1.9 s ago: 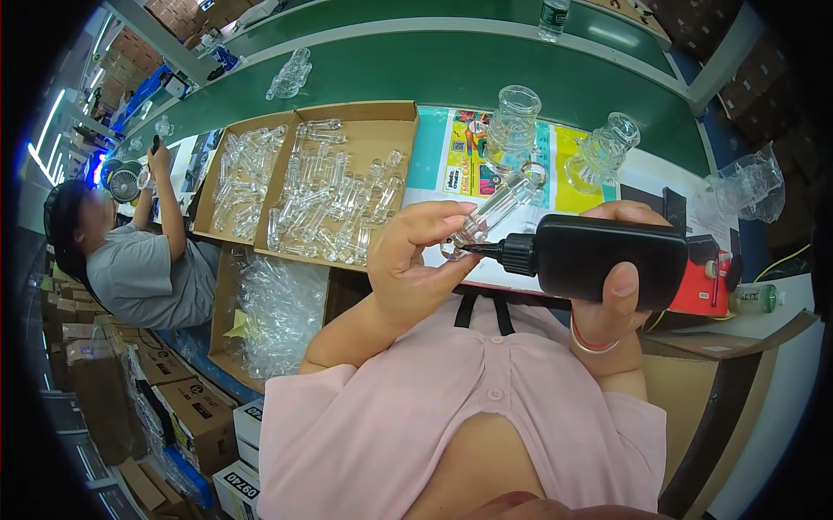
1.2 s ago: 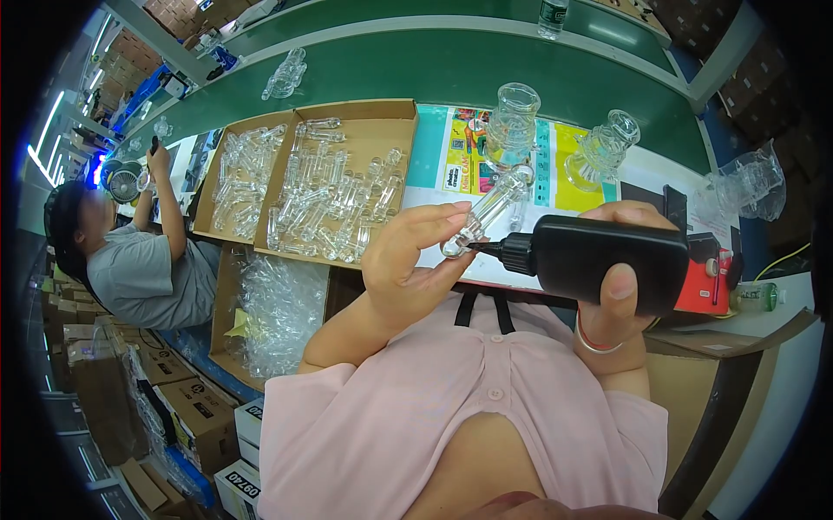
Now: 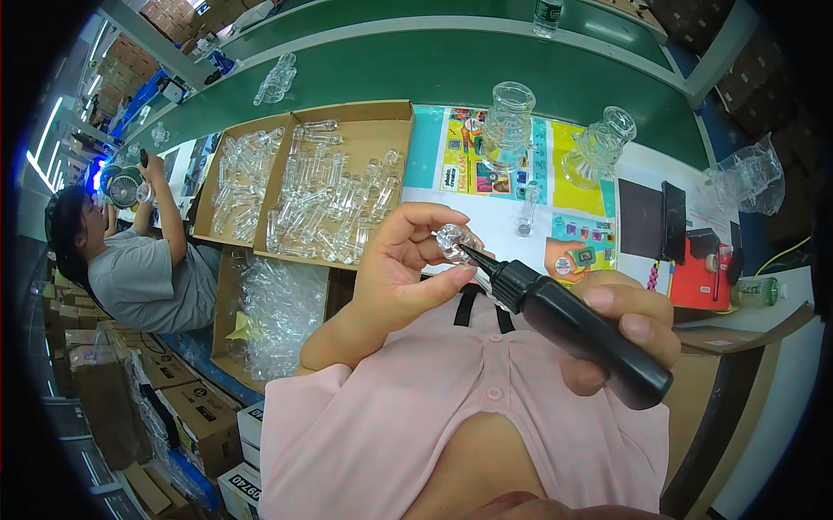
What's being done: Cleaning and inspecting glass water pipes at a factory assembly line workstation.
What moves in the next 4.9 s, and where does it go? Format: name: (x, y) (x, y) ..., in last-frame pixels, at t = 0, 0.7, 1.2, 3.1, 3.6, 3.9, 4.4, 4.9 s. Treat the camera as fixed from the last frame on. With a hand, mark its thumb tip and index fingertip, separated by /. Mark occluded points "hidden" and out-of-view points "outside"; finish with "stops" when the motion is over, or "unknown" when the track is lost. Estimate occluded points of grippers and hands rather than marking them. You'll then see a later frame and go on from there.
black glue bottle: (582, 330) (580, 322) (602, 275) (650, 159) stops
small glass tube piece: (457, 242) (456, 237) (462, 239) (518, 207) (606, 173) (590, 184) (547, 206) (538, 215)
large clear glass body: (508, 126) (508, 126) (508, 126) (508, 126) (504, 128) (483, 107) (470, 151) (473, 157)
left hand: (468, 274)/(457, 217) (467, 266)/(453, 215) (460, 258)/(445, 218) (503, 185)/(515, 184) (504, 164)/(495, 119) (492, 146)/(476, 100) (475, 234)/(454, 129) (474, 239)/(449, 136)
right hand: (567, 378)/(628, 327) (582, 385)/(628, 301) (623, 306)/(651, 219) (597, 179)/(590, 144) (648, 162)/(634, 128) (625, 172)/(610, 138) (573, 208)/(566, 161) (557, 221)/(554, 173)

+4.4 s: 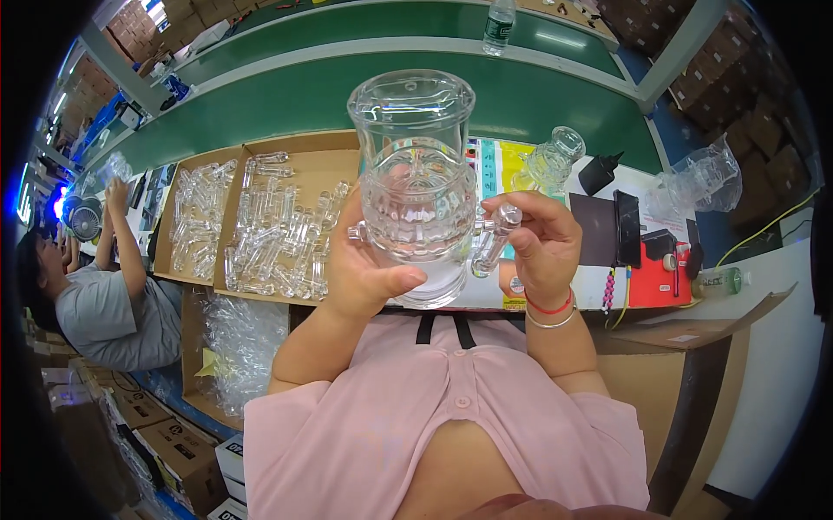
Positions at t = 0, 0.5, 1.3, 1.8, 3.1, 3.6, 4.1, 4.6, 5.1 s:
small glass tube piece: (495, 239) (486, 249) (492, 242) (501, 245) (473, 253) (473, 289) (472, 319) (491, 305) (434, 243)
large clear glass body: (416, 192) (419, 198) (411, 180) (411, 221) (404, 197) (440, 272) (421, 265) (435, 275) (468, 415)
left hand: (424, 278)/(400, 168) (424, 282)/(395, 175) (372, 238)/(379, 177) (394, 287)/(455, 215) (429, 293)/(368, 207) (424, 356)/(412, 251) (429, 351)/(410, 251) (430, 387)/(416, 250) (430, 403)/(466, 364)
right hand: (520, 240)/(513, 192) (505, 254)/(501, 206) (537, 215)/(510, 179) (535, 203)/(500, 181) (478, 259)/(481, 214) (509, 220)/(433, 223) (475, 215)/(424, 223) (496, 210)/(429, 250) (516, 365)/(456, 366)

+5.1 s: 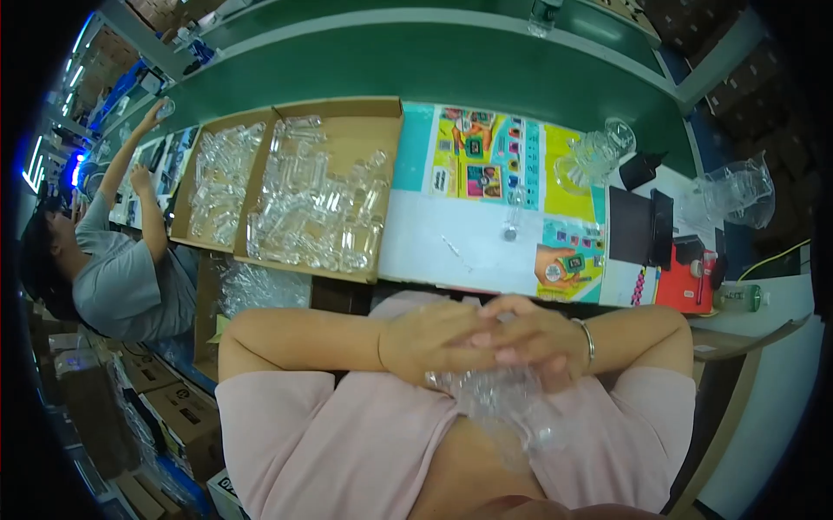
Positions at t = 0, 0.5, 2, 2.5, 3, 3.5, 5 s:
small glass tube piece: (491, 216) (439, 162) (417, 274) (401, 273) (398, 265) (422, 273) (412, 214)
large clear glass body: (501, 403) (404, 184) (456, 202) (436, 213) (438, 196) (479, 216) (460, 176)
small glass tube piece: (513, 214) (513, 214) (516, 230) (511, 239) (525, 209) (502, 166) (518, 187)
left hand: (458, 387)/(503, 349) (423, 289)/(368, 203) (446, 246)/(432, 185) (445, 271)/(421, 194) (432, 257)/(405, 183) (437, 234)/(429, 189) (444, 169)/(426, 147)
right hand: (558, 355)/(497, 352) (449, 277)/(477, 203) (536, 203)/(493, 192) (528, 223)/(491, 194) (549, 187)/(517, 167) (499, 166)/(503, 161) (635, 159)/(665, 156)

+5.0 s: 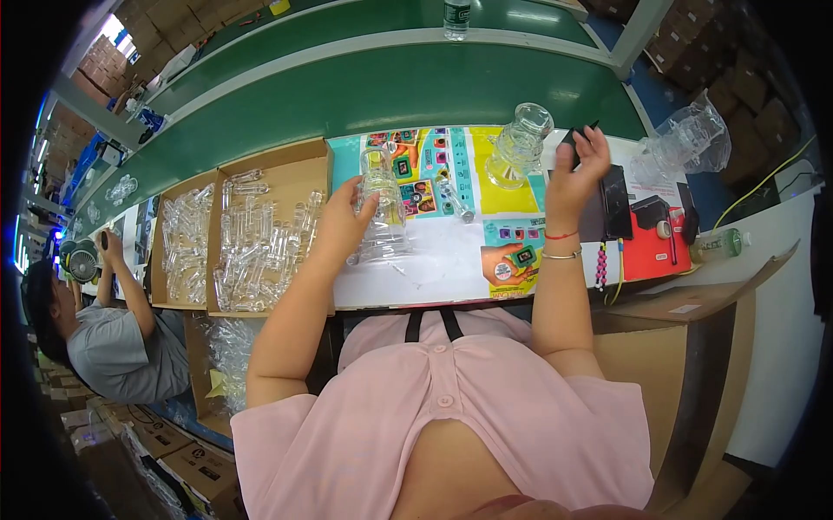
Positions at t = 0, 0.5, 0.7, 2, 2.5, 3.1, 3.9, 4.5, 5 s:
large clear glass body: (380, 205) (354, 210) stops
large clear glass body: (518, 146) (510, 159) (466, 258) (366, 231) (364, 231) (434, 325) (398, 280) (438, 321) (459, 418)
small glass tube piece: (454, 198) hidden hidden (437, 238) (433, 246) (447, 283) (463, 326) hidden hidden
left hand: (378, 197)/(359, 179) (407, 223)/(402, 191) (404, 249)/(483, 254) (399, 306)/(342, 216) (400, 303)/(344, 212) (415, 387)/(425, 302) (407, 360)/(410, 267) (422, 381)/(433, 297) (437, 424)/(474, 351)
right hand: (562, 143)/(595, 131) (545, 136)/(550, 91) (525, 200)/(457, 142) (452, 208)/(411, 200) (442, 232)/(416, 206) (435, 311)/(389, 292) (441, 207)/(394, 248) (463, 261)/(404, 286) (516, 381)/(429, 373)

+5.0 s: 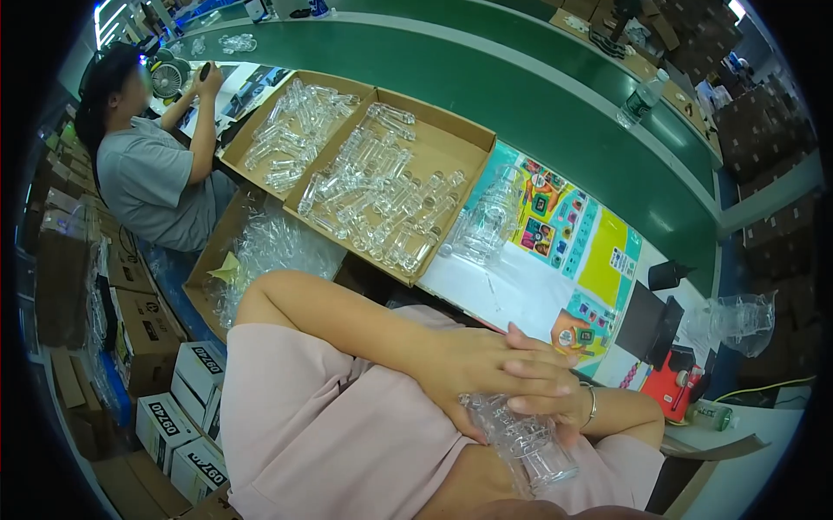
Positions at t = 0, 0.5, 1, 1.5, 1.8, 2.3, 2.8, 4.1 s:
black glue bottle: (666, 276) (666, 276) (666, 276) (666, 276) (666, 276) (662, 272) (691, 268) (677, 269)
large clear glass body: (521, 435) (543, 300) (547, 284) (589, 244) (578, 242) (577, 250) stops
small glass tube piece: hidden (551, 354) (555, 302) (537, 281) (528, 271) (516, 258) stops
small glass tube piece: hidden hidden hidden hidden hidden hidden (411, 249) (558, 264)
left hand: (477, 434)/(566, 387) (522, 347)/(550, 296) (508, 359)/(519, 238) (569, 297)/(561, 219) (555, 298)/(568, 256) (503, 313)/(526, 279) (414, 250)/(419, 230) (536, 287)/(534, 251)
right hand: (580, 424)/(514, 388) (603, 268)/(533, 262) (566, 309)/(576, 283) (594, 265)/(608, 238) (593, 262)/(609, 248) (658, 270)/(677, 284) (685, 262)/(694, 253) (712, 273)/(696, 243)

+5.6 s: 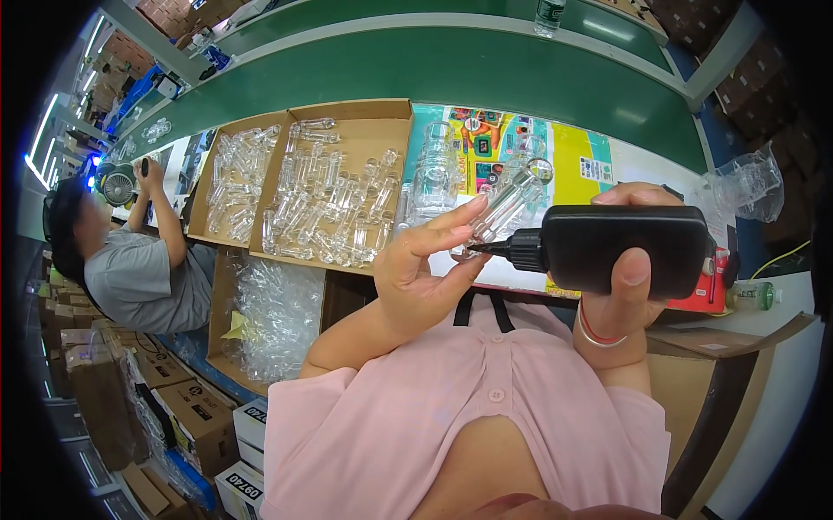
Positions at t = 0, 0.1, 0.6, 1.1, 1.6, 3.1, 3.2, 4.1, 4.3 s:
black glue bottle: (612, 251) (613, 248) (610, 249) (602, 297) (608, 329) (624, 224) (621, 216) (615, 175) (615, 176)
small glass tube piece: (504, 208) (505, 209) (503, 212) (493, 216) (476, 248) (492, 240) (493, 238) (490, 142) (490, 136)
left hand: (487, 260)/(467, 233) (486, 260)/(470, 233) (480, 257)/(479, 234) (480, 251)/(482, 222) (487, 272)/(467, 226) (482, 262)/(462, 225) (482, 258)/(463, 221) (492, 140)/(490, 117) (491, 145)/(491, 127)
right hand: (636, 262)/(638, 187) (637, 256)/(636, 185) (627, 261)/(633, 192) (569, 319)/(633, 259) (582, 362)/(653, 312) (663, 227)/(640, 184) (662, 210)/(637, 174) (634, 166)/(610, 162) (635, 166)/(611, 164)

